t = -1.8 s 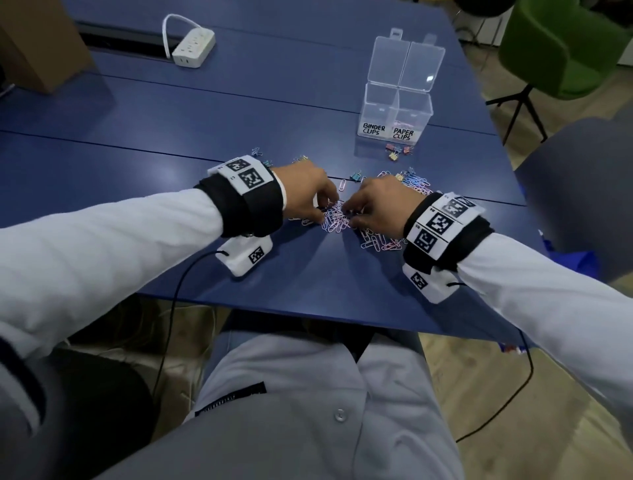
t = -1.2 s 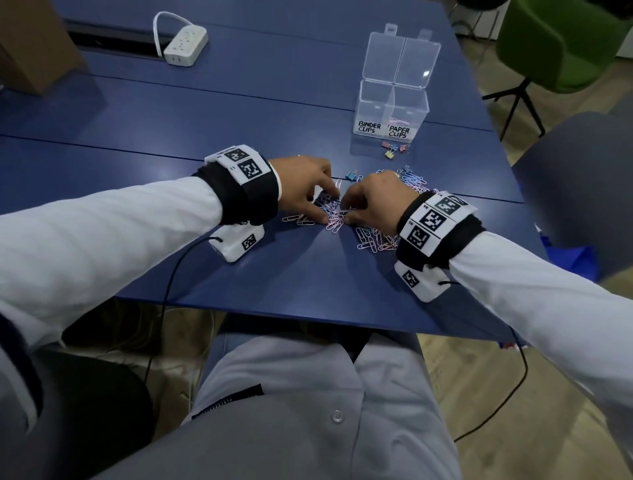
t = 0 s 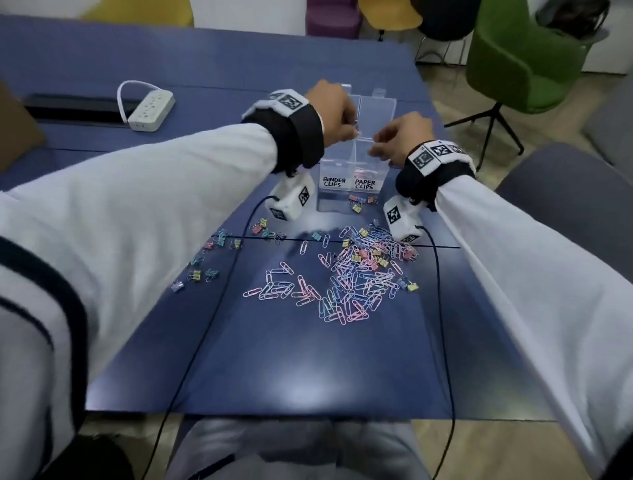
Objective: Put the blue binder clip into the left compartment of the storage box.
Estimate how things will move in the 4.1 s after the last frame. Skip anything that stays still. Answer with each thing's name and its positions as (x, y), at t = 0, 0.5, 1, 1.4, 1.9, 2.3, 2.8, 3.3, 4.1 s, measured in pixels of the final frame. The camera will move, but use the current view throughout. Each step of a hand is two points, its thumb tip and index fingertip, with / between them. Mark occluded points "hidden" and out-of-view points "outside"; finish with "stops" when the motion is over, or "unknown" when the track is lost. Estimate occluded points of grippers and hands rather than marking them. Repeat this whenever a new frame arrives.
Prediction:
left hand: (356, 128)/(352, 127) (380, 148)/(369, 141) (332, 152)/(330, 146) (330, 163)/(335, 168) (311, 176)/(320, 175) (335, 164)/(337, 170) (341, 175)/(328, 171) (341, 172)/(341, 177) (360, 138)/(356, 132)
right hand: (368, 150)/(374, 144) (393, 155)/(385, 146) (380, 154)/(387, 165) (385, 166)/(385, 169) (388, 167)/(391, 166) (388, 166)/(391, 164) (387, 167)/(389, 165) (387, 165)/(390, 165) (387, 150)/(383, 176)

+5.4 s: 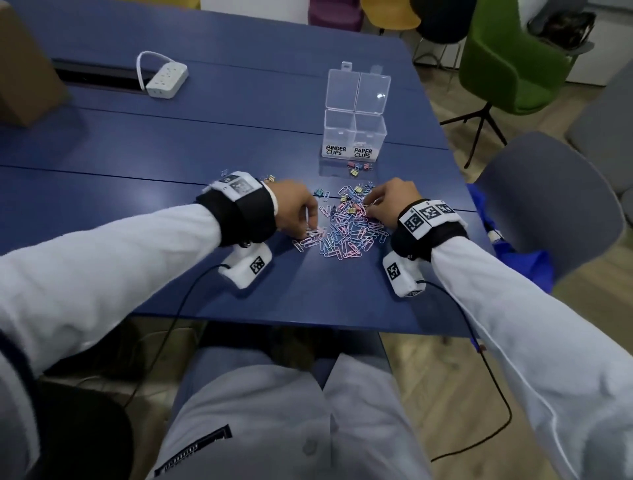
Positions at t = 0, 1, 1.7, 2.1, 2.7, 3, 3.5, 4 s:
pink binder clip: hidden hidden hidden hidden (406, 213) (405, 211) (393, 182) hidden
left hand: (300, 233)/(310, 227) (342, 213)/(337, 201) (316, 168)/(317, 165) (326, 188)/(320, 181) (357, 183)/(355, 179) (356, 174)/(354, 171) (345, 205)/(348, 200) (333, 176)/(327, 174)
right hand: (369, 209)/(363, 205) (371, 195)/(374, 189) (370, 171)/(371, 162) (373, 187)/(370, 183) (418, 182)/(404, 180) (408, 212)/(405, 204) (395, 185)/(393, 181) (391, 212)/(393, 202)

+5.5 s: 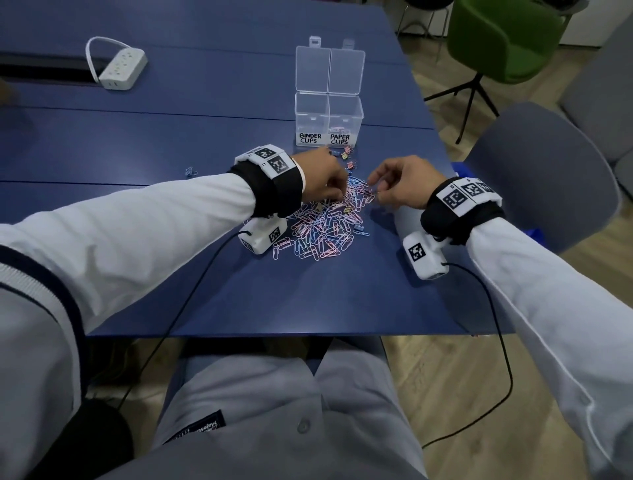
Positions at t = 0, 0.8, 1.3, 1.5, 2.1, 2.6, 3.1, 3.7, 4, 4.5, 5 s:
yellow binder clip: hidden (320, 211) (320, 211) (320, 211) (323, 208) (319, 165) hidden hidden hidden hidden hidden
left hand: (341, 193)/(342, 191) (301, 144)/(299, 145) (316, 192)/(315, 186) (324, 206)/(322, 200) (324, 212)/(320, 206) (317, 172)/(315, 168) (338, 193)/(343, 193) (311, 157)/(309, 151) (329, 183)/(325, 177) (297, 153)/(293, 151) (310, 178)/(313, 178)
right hand: (383, 199)/(371, 190) (367, 203)/(360, 192) (357, 241)/(359, 226) (359, 238)/(359, 225) (348, 163)/(351, 161) (347, 200)/(350, 193) (348, 225)/(350, 216) (346, 226)/(345, 219) (348, 199)/(348, 193) (338, 156)/(335, 154) (349, 175)/(326, 171)

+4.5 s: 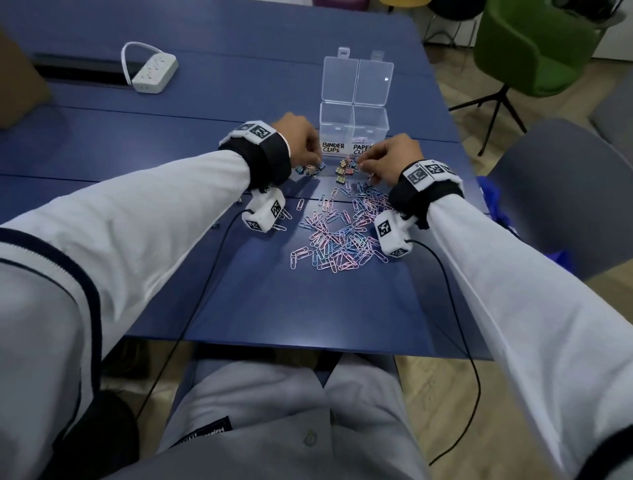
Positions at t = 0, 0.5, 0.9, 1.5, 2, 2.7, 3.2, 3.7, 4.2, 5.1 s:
left hand: (320, 161)/(316, 160) (331, 187)/(334, 188) (339, 192)/(350, 186) (335, 198)/(354, 193) (353, 197)/(373, 190) (282, 194)/(299, 187) (266, 232)/(277, 217) (285, 222)/(302, 212) (322, 216)/(330, 206) (327, 236)/(326, 213)
right hand: (361, 167)/(358, 164) (371, 187)/(348, 181) (388, 191)/(369, 180) (411, 196)/(383, 188) (457, 199)/(431, 183) (398, 237)/(381, 225) (386, 235)/(378, 233) (381, 240)/(374, 219) (351, 242)/(359, 216) (336, 234)/(342, 218)

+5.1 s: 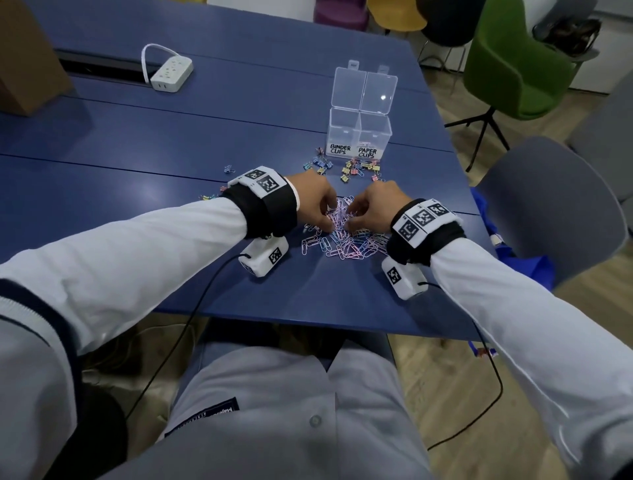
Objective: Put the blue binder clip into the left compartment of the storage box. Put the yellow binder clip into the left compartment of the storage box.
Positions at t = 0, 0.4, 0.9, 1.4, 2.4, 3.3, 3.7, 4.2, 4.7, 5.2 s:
pinch of pink and blue paper clips: (348, 218) (357, 211) (386, 117) (377, 111) hidden hidden hidden hidden hidden hidden
pinch of pink and blue paper clips: (334, 217) (336, 215) (336, 207) (359, 119) hidden hidden hidden hidden hidden hidden
left hand: (336, 226)/(334, 206) (338, 226)/(338, 208) (335, 200)/(337, 202) (357, 118)/(359, 121) (313, 158)/(316, 156) (323, 167)/(327, 159) (314, 171)/(317, 170) (319, 176)/(325, 174) (336, 195)/(336, 180) (330, 183)/(327, 180)
right hand: (344, 225)/(349, 211) (360, 211)/(357, 210) (386, 122)/(387, 119) (376, 119)/(377, 107) (341, 176)/(336, 168) (335, 172)/(327, 167) (337, 179)/(334, 170) (338, 186)/(330, 181) (346, 194)/(343, 189) (351, 194)/(348, 188)

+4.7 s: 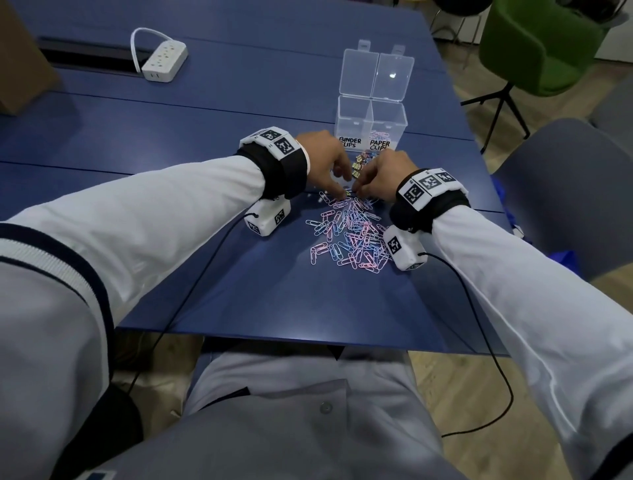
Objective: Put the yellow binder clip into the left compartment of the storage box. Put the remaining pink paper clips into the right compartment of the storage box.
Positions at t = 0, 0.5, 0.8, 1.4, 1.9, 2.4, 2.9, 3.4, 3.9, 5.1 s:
small bunch of paper clips: hidden hidden hidden (363, 218) (365, 214) (385, 157) (395, 110) hidden hidden hidden
small bunch of paper clips: hidden hidden hidden (347, 220) (347, 220) (349, 213) (375, 124) (398, 97) hidden hidden
left hand: (346, 195)/(346, 179) (340, 182)/(336, 179) (328, 177)/(328, 167) (340, 215)/(350, 209) (349, 232)/(348, 207) (347, 210)/(347, 207) (377, 120)/(373, 119) (397, 97)/(387, 101) (358, 182)/(363, 176) (347, 249)/(353, 220)
right hand: (357, 194)/(354, 188) (362, 194)/(359, 187) (369, 189)/(354, 182) (365, 223)/(361, 208) (371, 214)/(364, 209) (386, 165)/(384, 159) (394, 111)/(394, 106) (419, 113)/(415, 96) (398, 217)/(397, 209) (374, 240)/(371, 224)

